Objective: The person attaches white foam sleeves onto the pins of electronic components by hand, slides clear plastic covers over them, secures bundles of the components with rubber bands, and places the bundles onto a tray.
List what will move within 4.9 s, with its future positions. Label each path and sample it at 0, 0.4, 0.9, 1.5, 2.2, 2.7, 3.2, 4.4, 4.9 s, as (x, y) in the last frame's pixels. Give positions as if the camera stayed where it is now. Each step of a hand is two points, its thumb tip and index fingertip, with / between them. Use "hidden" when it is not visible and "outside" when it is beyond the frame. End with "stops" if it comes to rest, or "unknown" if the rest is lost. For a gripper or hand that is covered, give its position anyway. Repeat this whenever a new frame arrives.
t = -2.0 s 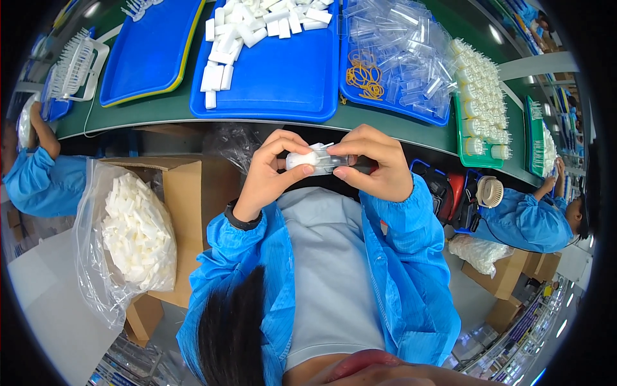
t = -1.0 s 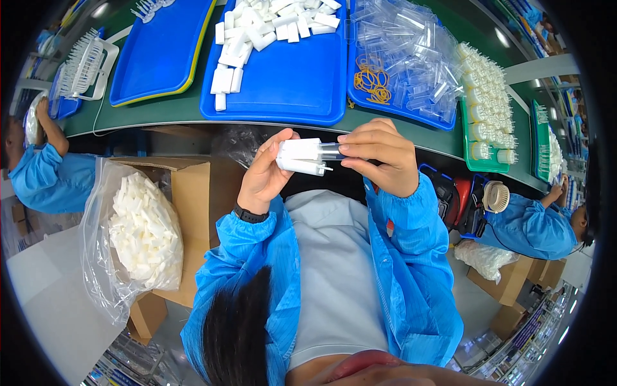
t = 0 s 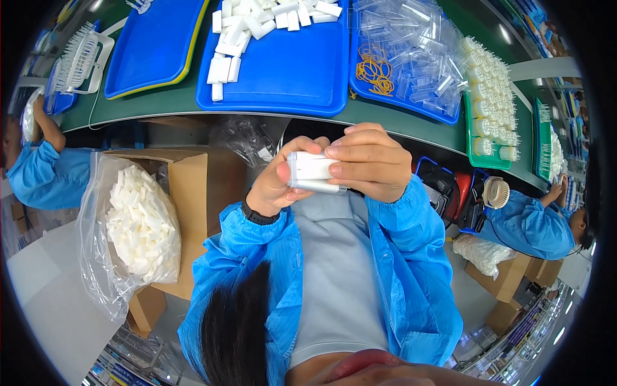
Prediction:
white pin holder with foam sleeves: (312, 172) (302, 160) (306, 150) (315, 145) (314, 146) (319, 156) (315, 150) (307, 153) (307, 147)
clear plastic cover: hidden hidden hidden (369, 118) (346, 138) (345, 147) (346, 145) stops
left hand: (272, 164)/(316, 149) (268, 152)/(289, 151) (292, 160)/(301, 130) (306, 153)/(304, 127) (309, 157)/(307, 135) (319, 166)/(318, 148) (317, 162)/(312, 143) (315, 154)/(312, 141) (288, 139)/(300, 118)
right hand: (334, 182)/(330, 168) (383, 116)/(383, 103) (405, 72)/(407, 53) (380, 128)/(382, 99) (349, 146)/(356, 128) (345, 147)/(350, 135) (355, 158)/(348, 135) (348, 151)/(348, 132) (354, 153)/(356, 132)

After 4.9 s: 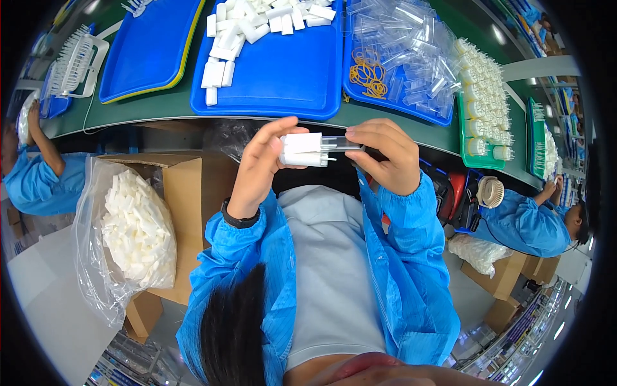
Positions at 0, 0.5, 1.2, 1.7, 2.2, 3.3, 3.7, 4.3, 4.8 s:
white pin holder with foam sleeves: (303, 151) (304, 163) (307, 162) (311, 152) (312, 152) (313, 156) (313, 156) (314, 160) (309, 155)
clear plastic cover: (339, 144) (307, 154) hidden hidden hidden hidden hidden hidden hidden
clear plastic cover: hidden hidden hidden (385, 87) (339, 133) (334, 146) (338, 144) (336, 149) (339, 151)
left hand: (284, 143)/(295, 122) (267, 145)/(295, 139) (283, 159)/(292, 153) (300, 165)/(301, 133) (304, 165)/(304, 136) (314, 167)/(312, 147) (314, 165)/(314, 145) (316, 159)/(313, 151) (314, 159)/(312, 144)
right hand: (350, 155)/(352, 134) (326, 166)/(323, 148) (415, 75)/(415, 57) (386, 93)/(390, 69) (351, 141)/(351, 117) (347, 153)/(342, 140) (346, 151)/(346, 131) (348, 154)/(353, 138) (350, 160)/(349, 139)

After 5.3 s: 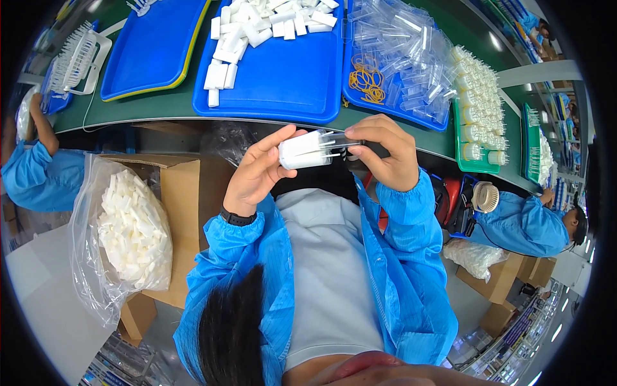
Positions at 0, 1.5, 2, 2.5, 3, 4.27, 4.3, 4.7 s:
white pin holder with foam sleeves: (304, 152) (288, 147) (281, 146) (284, 147) (293, 150) (307, 164) (308, 162) (311, 166)
yellow rubber band: hidden (365, 82) (373, 73) (400, 72) (330, 152) (318, 166) (318, 165) hidden
left hand: (274, 147)/(294, 127) (302, 167)/(306, 124) (308, 156)/(299, 141) (314, 154)/(303, 143) (318, 156)/(308, 142) (312, 162)/(299, 108) (312, 162)/(298, 109) (330, 188)/(309, 121)
right hand: (350, 149)/(352, 134) (370, 88)/(372, 81) (380, 71)/(383, 73) (407, 72)/(410, 67) (326, 180)/(321, 133) (312, 182)/(307, 155) (309, 182)/(307, 158) (303, 187)/(313, 146)

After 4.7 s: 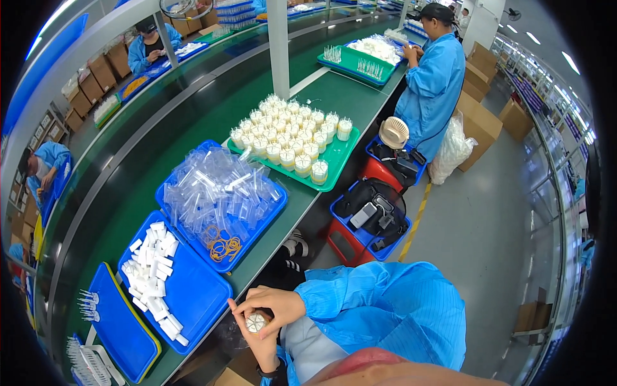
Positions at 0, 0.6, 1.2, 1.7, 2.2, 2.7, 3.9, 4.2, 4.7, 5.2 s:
white pin holder with foam sleeves: (256, 321) (274, 303) (333, 158) stops
white pronged pin holder: hidden hidden hidden hidden (93, 314) (96, 308) (145, 314) (171, 320) (190, 328) (195, 331)
white foam sleeve: hidden hidden hidden hidden hidden hidden (160, 265) (181, 277) (207, 299) (210, 300)
left hand: (280, 318)/(229, 301) (287, 313)/(231, 295) (281, 316)/(238, 299) (268, 322)/(232, 297) (113, 312)/(105, 318) (103, 305)/(99, 316) (156, 319)/(143, 305) (182, 325)/(168, 312) (205, 331)/(186, 321) (213, 333)/(193, 324)
right hand: (264, 337)/(240, 316) (281, 317)/(268, 298) (327, 155)/(330, 145) (338, 148)/(334, 139) (359, 150)/(355, 139) (377, 165)/(371, 160) (166, 264)/(159, 259) (189, 277)/(179, 270) (213, 296)/(202, 293) (211, 295)/(203, 293)

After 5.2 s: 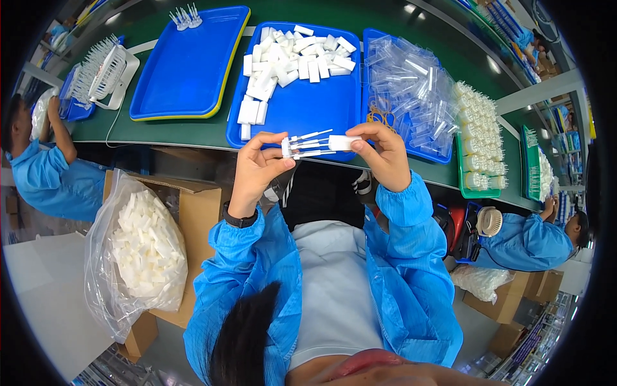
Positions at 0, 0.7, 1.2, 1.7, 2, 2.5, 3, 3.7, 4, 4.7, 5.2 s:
white pronged pin holder: (300, 146) (315, 162) (295, 169) (286, 162) (285, 157) (294, 157) (295, 161) (305, 172) (300, 174) (278, 165) (276, 157)
white foam sleeve: (344, 143) (324, 159) (295, 160) (286, 154) (284, 147) (294, 148) (297, 151) hidden hidden hidden hidden
white foam sleeve: (261, 113) (261, 113) (261, 113) (287, 122) (318, 121) (326, 148) (322, 156) (310, 168) (305, 167) hidden hidden
white foam sleeve: hidden hidden hidden (268, 96) (268, 96) (268, 96) (268, 96) (268, 96) (268, 96) (282, 100) (317, 141)
left hand: (293, 162)/(285, 135) (309, 172)/(308, 151) (282, 176)/(284, 150) (274, 174)/(275, 146) (273, 166)/(273, 144) (282, 165)/(280, 145) (283, 166)/(284, 148) (300, 172)/(302, 152) (290, 183)/(295, 158) (260, 166)/(269, 150) (252, 156)/(264, 146)
right hand: (352, 142)/(347, 131) (337, 166)/(335, 150) (294, 123)/(278, 112) (292, 125)/(293, 116) (323, 131)/(323, 122) (342, 157)/(329, 150) (343, 165)/(325, 155) (336, 177)/(320, 171) (323, 157)/(310, 145) (291, 106)/(297, 99) (334, 143)/(331, 135)

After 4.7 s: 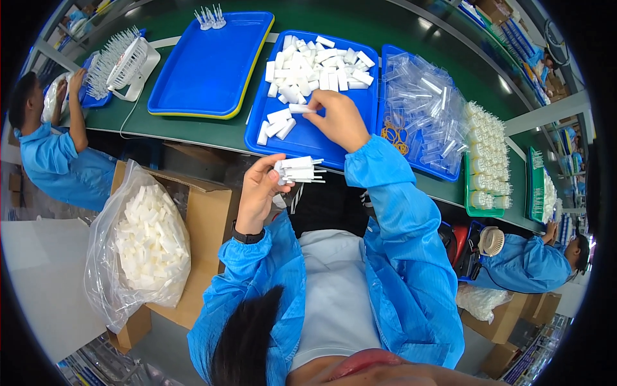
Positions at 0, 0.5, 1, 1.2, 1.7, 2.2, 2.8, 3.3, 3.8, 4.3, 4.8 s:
white pronged pin holder: (294, 171) (292, 162) (302, 170) (306, 174) (302, 171) (294, 171) (295, 166) (295, 166) (299, 170) (308, 177) (308, 179)
white foam sleeve: (302, 108) (335, 150) (328, 159) (324, 164) (302, 164) hidden hidden hidden hidden hidden hidden
white foam sleeve: (286, 128) (286, 128) (286, 128) (286, 128) (286, 128) (301, 136) (337, 149) (328, 152) (325, 156) (318, 167) (305, 174)
left hand: (275, 170)/(284, 156) (268, 160)/(280, 151) (278, 166)/(290, 156) (285, 170)/(295, 159) (290, 181)/(292, 157) (277, 174)/(283, 157) (275, 167)/(282, 154) (275, 168)/(283, 156) (282, 171)/(288, 158) (289, 173)/(297, 163) unknown
right hand: (309, 115)/(315, 108) (350, 154)/(348, 147) (346, 164)/(338, 158) (343, 169)/(334, 164) (319, 145)/(306, 133) (308, 142)/(302, 133) (343, 154)/(344, 144) (345, 156)/(337, 150) (344, 161)/(335, 158) (339, 174)/(327, 167) (322, 182)/(310, 174)

